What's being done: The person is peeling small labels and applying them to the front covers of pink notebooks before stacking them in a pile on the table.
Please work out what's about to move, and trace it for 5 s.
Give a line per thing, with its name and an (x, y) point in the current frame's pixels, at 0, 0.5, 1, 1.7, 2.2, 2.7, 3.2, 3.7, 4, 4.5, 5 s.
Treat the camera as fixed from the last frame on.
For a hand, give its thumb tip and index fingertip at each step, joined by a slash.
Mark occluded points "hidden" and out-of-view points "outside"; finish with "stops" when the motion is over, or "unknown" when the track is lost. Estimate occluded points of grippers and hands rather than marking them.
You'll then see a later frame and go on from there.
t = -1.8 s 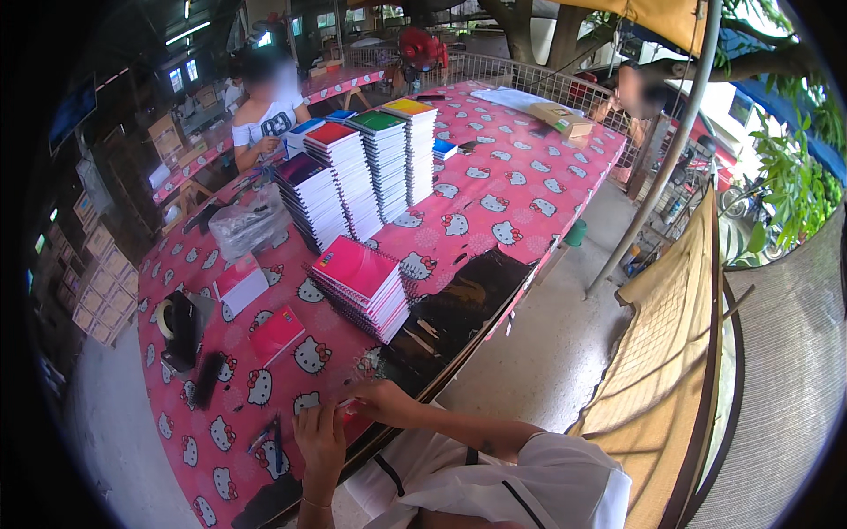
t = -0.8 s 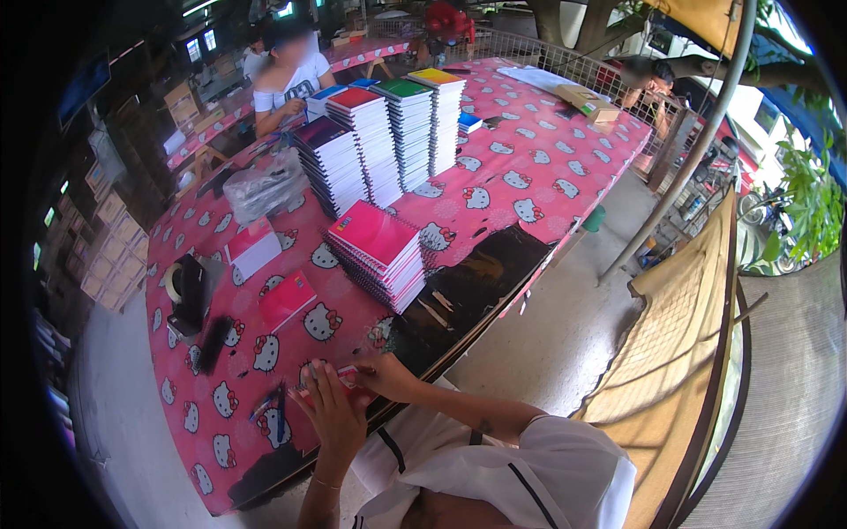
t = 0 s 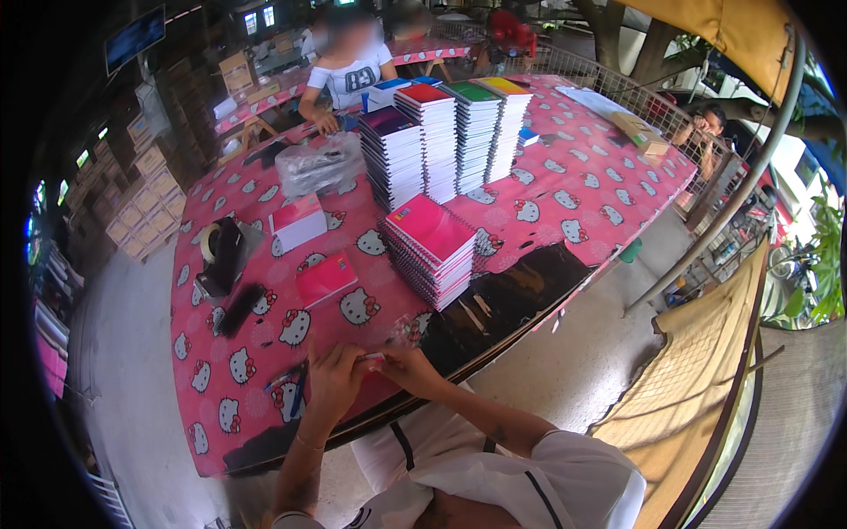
pink spiral notebook: (368, 373) (362, 372) (374, 357) (374, 356) (373, 353) (371, 353) (373, 353) (374, 354) (360, 350) (375, 348) (372, 354)
blue-handled pliers: (291, 386) (291, 386) (291, 386) (291, 386) (291, 386) (291, 386) (291, 386) (291, 386) (291, 386) (291, 379) (338, 378)
left hand: (370, 364)/(361, 351) (388, 367)/(356, 334) (367, 346)/(364, 332) (372, 341)/(366, 333) (368, 344)/(368, 328) (368, 342)/(367, 329) (371, 340)/(373, 330) (374, 344)/(369, 329) (370, 364)/(362, 349) (322, 393)/(306, 369) (335, 375)/(347, 367)
right hand: (377, 365)/(371, 352) (377, 361)/(371, 347) (381, 347)/(378, 341) (377, 342)/(378, 337) (379, 344)/(374, 335) (380, 344)/(376, 336) (378, 344)/(375, 339) (382, 345)/(377, 337) (375, 359)/(370, 349) (366, 338)/(362, 327) (362, 342)/(360, 333)

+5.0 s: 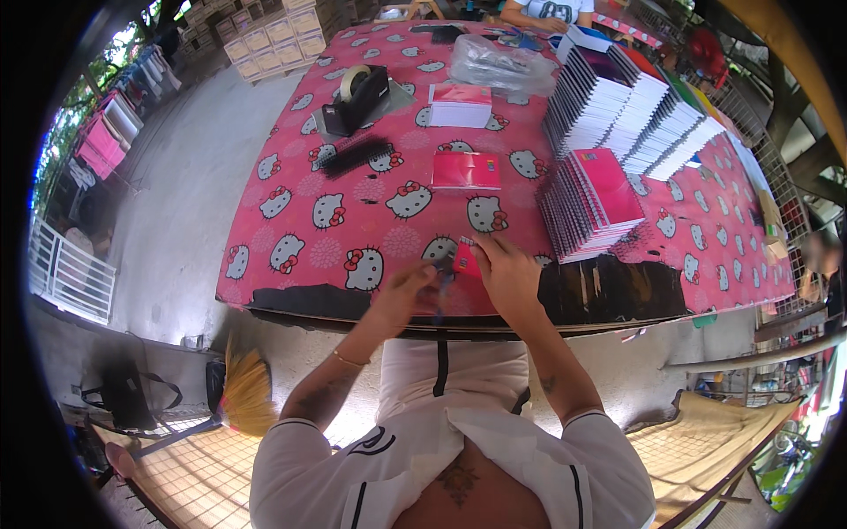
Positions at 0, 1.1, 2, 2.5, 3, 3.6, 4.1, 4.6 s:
pink spiral notebook: (479, 267) (583, 154) (604, 181) stops
pink spiral notebook: (466, 169) (466, 169) (463, 166) (485, 268) (487, 262) (487, 264) (484, 266) (501, 265)
blue-handled pliers: (441, 274) (378, 255) stops
black spiral binding coil: hidden hidden hidden (348, 156) (433, 236) (433, 239) (450, 241) (462, 233)
left hand: (429, 267)/(442, 265) (568, 171)/(568, 143) (454, 187)/(460, 175) (365, 158)/(362, 149) (435, 244)/(436, 233) (438, 245)/(438, 232) (457, 255)/(458, 225) (484, 296)/(477, 246)
right hand: (476, 250)/(479, 241) (635, 214)/(637, 201) (509, 289)/(509, 262) (496, 271)/(502, 253) (496, 266)/(494, 252) (497, 269)/(494, 253) (498, 270)/(497, 256) (502, 264)/(501, 249)

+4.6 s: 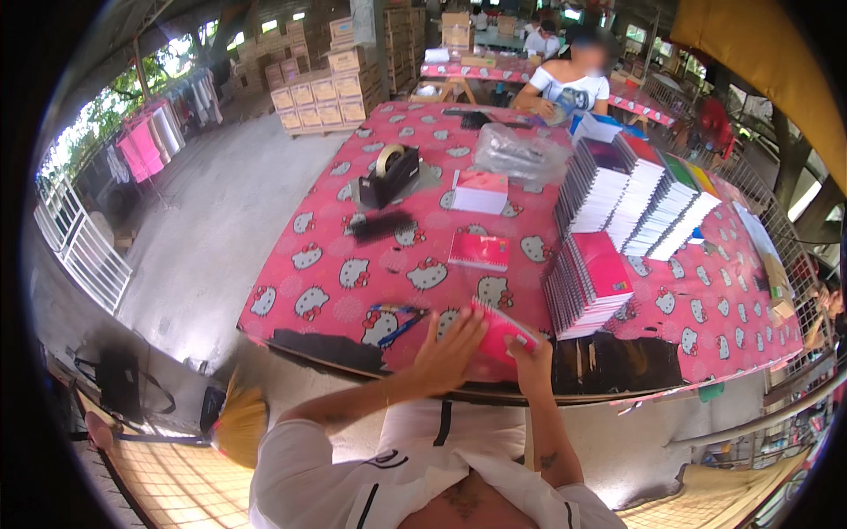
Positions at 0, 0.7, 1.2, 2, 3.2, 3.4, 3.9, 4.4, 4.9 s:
pink spiral notebook: (503, 337) (478, 345) (477, 347) (475, 347) (480, 331) (488, 321) (476, 336) (480, 334) (484, 335)
blue-handled pliers: (401, 321) (401, 321) (401, 321) (401, 321) (401, 321) (401, 321) (401, 321) (401, 321) (447, 341)
black spiral binding coil: (471, 307) (476, 320) (485, 331) (482, 338) (493, 313) (504, 302) (477, 323) (478, 320) (481, 315)
left hand: (486, 364)/(483, 319) (486, 340)/(476, 290) (499, 339)/(490, 289) (479, 341)/(474, 331) (507, 362)/(505, 314) (506, 365)/(508, 321) (457, 331)/(464, 317) (441, 328)/(442, 306) (437, 323)/(449, 331)
right hand: (504, 337)/(504, 323) (484, 343)/(485, 328) (469, 351)/(467, 335) (482, 350)/(482, 335) (490, 335)/(505, 304) (493, 331)/(515, 297) (485, 334)/(485, 323) (483, 329)/(484, 318) (482, 322)/(483, 313)

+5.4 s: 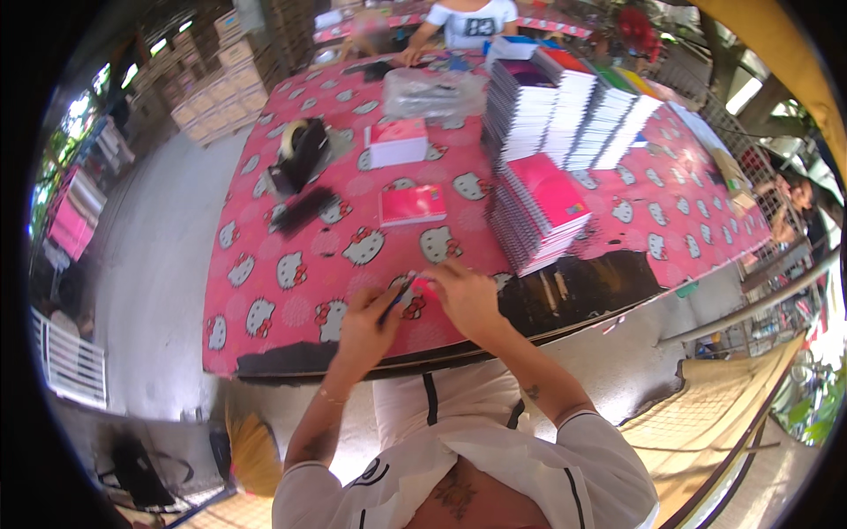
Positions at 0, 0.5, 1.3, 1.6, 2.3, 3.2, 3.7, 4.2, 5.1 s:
pink spiral notebook: (437, 294) (557, 315) (562, 227) (553, 185) stops
pink spiral notebook: (412, 204) (412, 204) (412, 204) (412, 204) (412, 204) (412, 199) (410, 204) (432, 271) (446, 287)
blue-handled pliers: (393, 302) (349, 299) stops
black spiral binding coil: (475, 281) (563, 292) (609, 214) hidden hidden hidden hidden hidden hidden
left hand: (399, 313)/(396, 293) (437, 316)/(450, 289) (518, 221)/(507, 180) (531, 167)/(525, 144) (532, 187)/(492, 171) (398, 213)/(402, 204) (393, 203)/(391, 197) (406, 283)/(417, 262) (365, 264)/(350, 241)
right hand: (430, 289)/(428, 275) (641, 385)/(650, 327) (567, 246)/(586, 203) (566, 192)/(573, 173) (553, 181)/(547, 155) (445, 237)/(455, 214) (430, 213)/(435, 194) (435, 275)/(435, 240) (454, 291)/(450, 278)

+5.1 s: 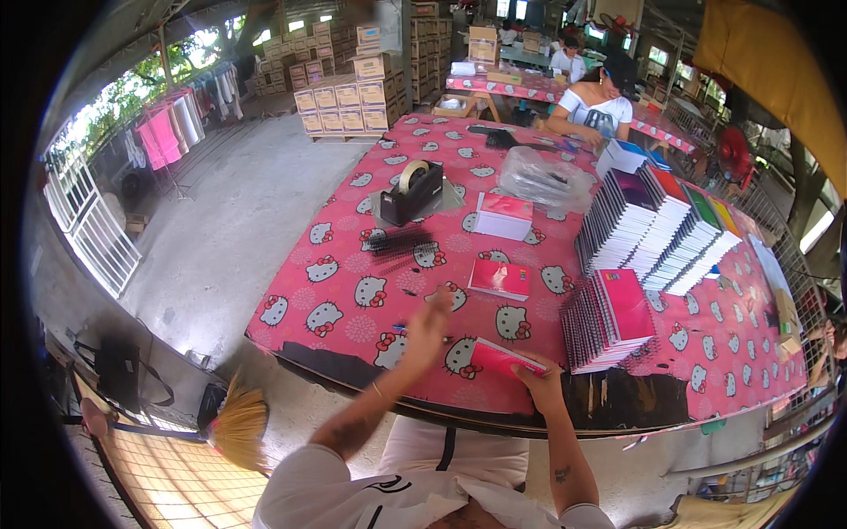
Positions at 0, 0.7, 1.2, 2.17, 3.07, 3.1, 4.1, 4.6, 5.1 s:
black spiral binding coil: (431, 296) (464, 336) (467, 334) (498, 344) (496, 362) (496, 363) (505, 356) (511, 351) (503, 348)
left hand: (445, 315)/(440, 289) (461, 347)/(465, 337) (464, 336)/(464, 329) (499, 375)/(492, 328) (490, 370)/(487, 359) (490, 370)/(487, 359) (507, 386)/(499, 335) (513, 410)/(515, 362) (529, 407)/(529, 356)
right hand: (512, 367)/(513, 354) (515, 368)/(514, 352) (516, 367)/(515, 352) (508, 369)/(508, 352) (499, 379)/(498, 363) (499, 379)/(498, 363) (507, 371)/(516, 345) (519, 369)/(523, 347) (512, 377)/(513, 356)

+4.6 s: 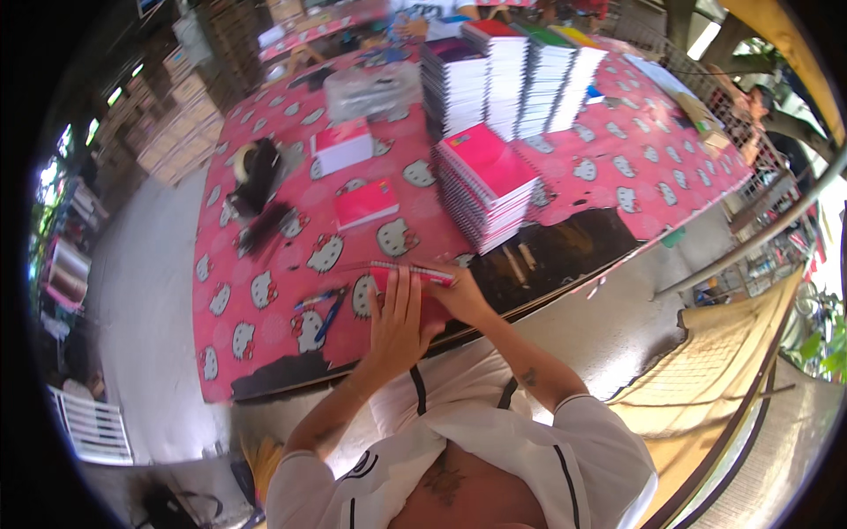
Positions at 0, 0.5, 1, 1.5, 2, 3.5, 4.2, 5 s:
pink spiral notebook: (413, 291) (411, 297) (419, 296) (413, 297) (413, 283) (490, 157) (494, 154) (501, 156)
blue-handled pliers: (324, 309) (324, 309) (324, 309) (324, 309) (366, 313) (322, 307) stops
black spiral binding coil: (402, 268) (395, 270) (406, 268) (397, 274) (398, 263) (465, 169) (471, 164) (482, 167)
left hand: (441, 323)/(414, 277) (454, 312)/(424, 263) (450, 319)/(418, 276) (375, 293)/(371, 268) (353, 301)/(373, 297) (488, 165)/(466, 154) (482, 160)/(437, 160) (368, 205)/(367, 198)
right hand: (424, 280)/(415, 258) (424, 291)/(413, 270) (423, 288)/(416, 265) (400, 287)/(395, 272) (395, 276)/(390, 263) (543, 167)/(531, 161) (510, 138)/(499, 128) (399, 222)/(402, 199)

